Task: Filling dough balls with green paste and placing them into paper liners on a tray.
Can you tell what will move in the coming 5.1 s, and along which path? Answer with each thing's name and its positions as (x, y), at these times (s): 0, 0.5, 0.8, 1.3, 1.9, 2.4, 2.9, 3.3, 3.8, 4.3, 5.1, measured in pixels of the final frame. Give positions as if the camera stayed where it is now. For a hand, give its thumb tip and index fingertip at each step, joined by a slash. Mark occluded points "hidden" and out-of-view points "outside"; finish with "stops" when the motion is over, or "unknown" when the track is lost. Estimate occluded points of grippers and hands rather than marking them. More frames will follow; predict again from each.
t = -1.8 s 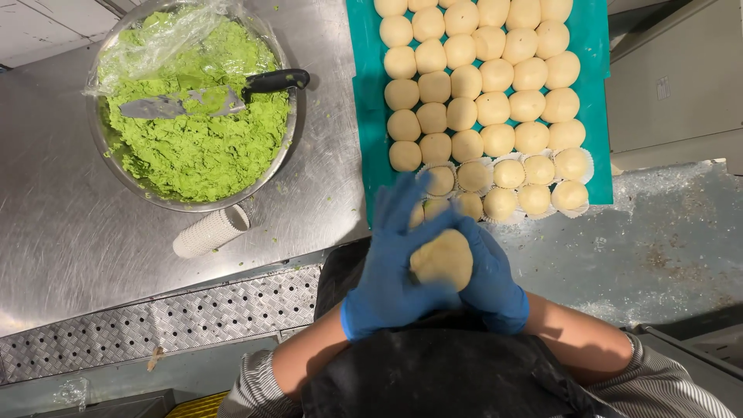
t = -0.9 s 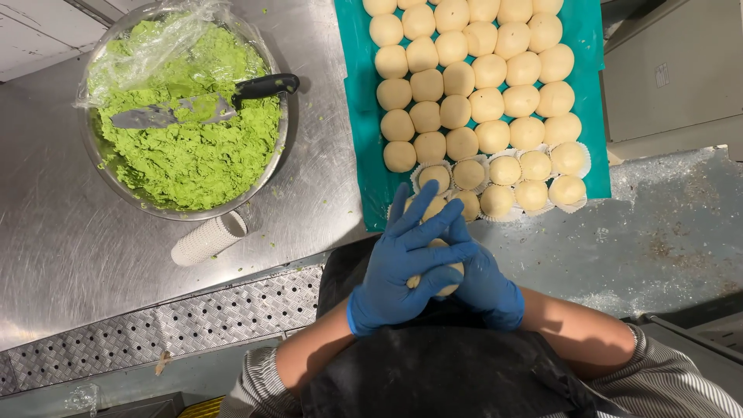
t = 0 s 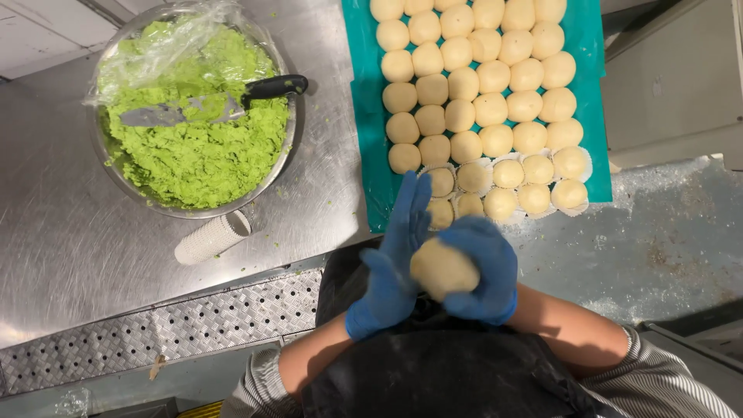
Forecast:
round dough ball: (443, 268) (429, 262) (413, 259) (327, 274) (263, 273) (286, 285) (285, 261) (368, 198) (361, 192) stops
white paper liner: hidden hidden hidden hidden hidden hidden hidden hidden (288, 211) (271, 229) (288, 270)
left hand: (371, 259)/(409, 176) (312, 230)/(413, 168) (304, 227)/(405, 178) (217, 219)/(346, 182) (167, 214)/(272, 192) (175, 215)/(299, 212) (200, 213)/(272, 182) (259, 243)/(228, 212) (242, 234)/(211, 206) (263, 230)/(289, 227) (255, 256)/(280, 244)
right hand: (448, 286)/(446, 224) (400, 296)/(404, 257) (379, 290)/(378, 248) (338, 283)/(317, 255) (254, 305)/(237, 292) (241, 310)/(220, 276) (260, 278)/(255, 250) (305, 219)/(301, 207) (291, 222)/(302, 223) (268, 269)/(262, 256) (310, 243)/(311, 245)

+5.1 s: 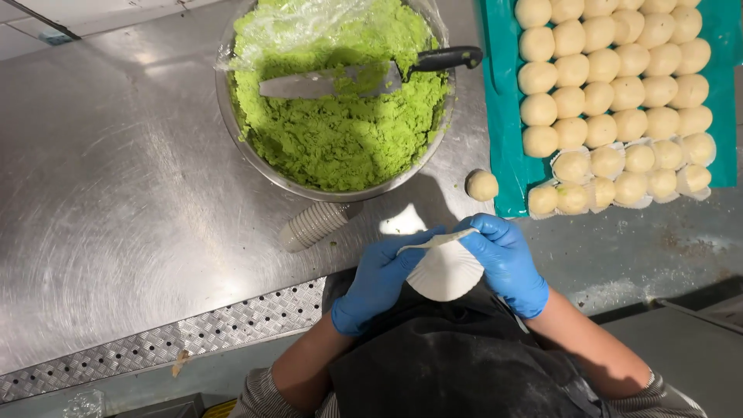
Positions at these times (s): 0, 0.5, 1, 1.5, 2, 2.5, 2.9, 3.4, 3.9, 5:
round dough ball: (482, 186) (482, 186) (482, 186) (482, 186) (482, 186) (482, 186) (482, 186) (482, 182) (436, 236) (563, 170)
white paper liner: (443, 266) (424, 230) (401, 215) (407, 218) (409, 214) (416, 217) (436, 214) (388, 230) (432, 212) (552, 173)
left hand: (418, 251)/(435, 239) (416, 236)/(419, 238) (396, 210)/(401, 203) (402, 212)/(403, 207) (393, 203)/(399, 198) (373, 204)/(378, 199) (421, 242)/(397, 205) (370, 222)/(379, 206) (415, 217)/(425, 202) (514, 195)/(497, 176)
right hand: (460, 238)/(456, 240) (439, 238)/(441, 234) (406, 222)/(417, 192) (420, 211)/(425, 200) (417, 207)/(420, 202) (417, 212)/(418, 212) (445, 206)/(442, 201) (479, 185)/(490, 168) (451, 228)/(441, 212) (551, 174)/(554, 157)

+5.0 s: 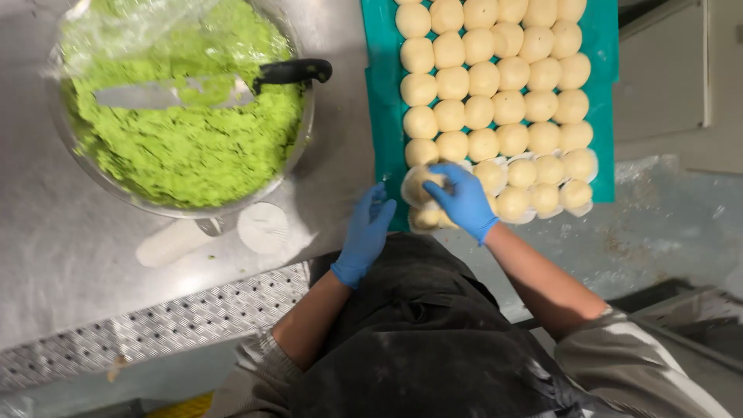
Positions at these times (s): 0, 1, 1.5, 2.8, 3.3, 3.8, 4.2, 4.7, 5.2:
round dough ball: (424, 185) (405, 191) stops
white paper liner: (409, 188) (393, 192) stops
pale piece of dough: (421, 153) (408, 166) (426, 166) (378, 237) (421, 236) (434, 214) (434, 224) (436, 221) (437, 231)
left hand: (394, 207)/(383, 187) (386, 240)/(364, 211) (376, 224)/(367, 205) (382, 241)/(369, 211) (406, 238)/(400, 208) (428, 232)/(418, 204) (421, 235)/(415, 215) (430, 240)/(416, 218) (431, 245)/(408, 217)
right hand: (427, 185)/(432, 168) (423, 170)/(404, 158) (435, 182)/(434, 164) (393, 200)/(368, 180) (425, 235)/(411, 200) (436, 207)/(431, 194) (435, 231)/(421, 191) (446, 219)/(431, 205) (443, 227)/(431, 208)

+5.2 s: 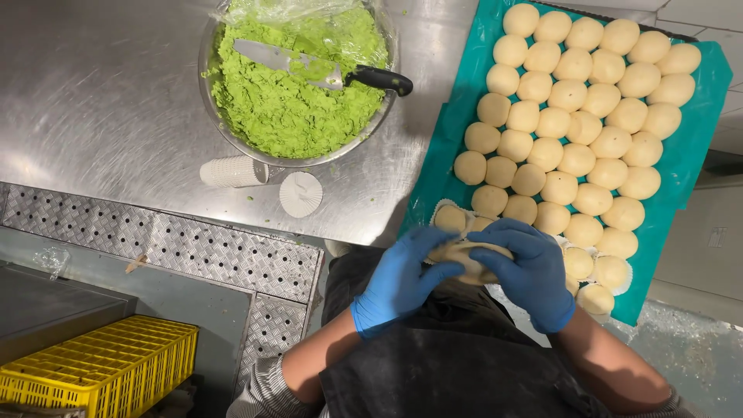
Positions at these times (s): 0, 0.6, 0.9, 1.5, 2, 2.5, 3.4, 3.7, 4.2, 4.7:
pale piece of dough: (469, 260) (476, 260) (472, 258) (467, 263) (397, 238) (312, 208) (284, 193) (290, 192) (268, 204) (228, 179)
black-handled knife: (323, 71) (323, 71) (323, 71) (323, 71) (323, 71) (323, 71) (323, 71) (323, 71) (323, 71) (362, 76)
left hand: (459, 266)/(451, 233) (455, 268)/(457, 247) (460, 272)/(457, 241) (446, 264)/(445, 248) (377, 240)/(378, 214) (289, 209)/(294, 183) (259, 186)/(276, 148) (269, 196)/(276, 165) (256, 209)/(263, 141) (210, 177)/(231, 166)
right hand: (476, 262)/(473, 240) (466, 282)/(472, 239) (476, 267)/(477, 243) (462, 277)/(460, 243) (417, 245)/(412, 224) (331, 210)/(331, 197) (301, 200)/(304, 186) (304, 203)/(304, 184) (289, 203)/(286, 192) (420, 104)/(430, 77)

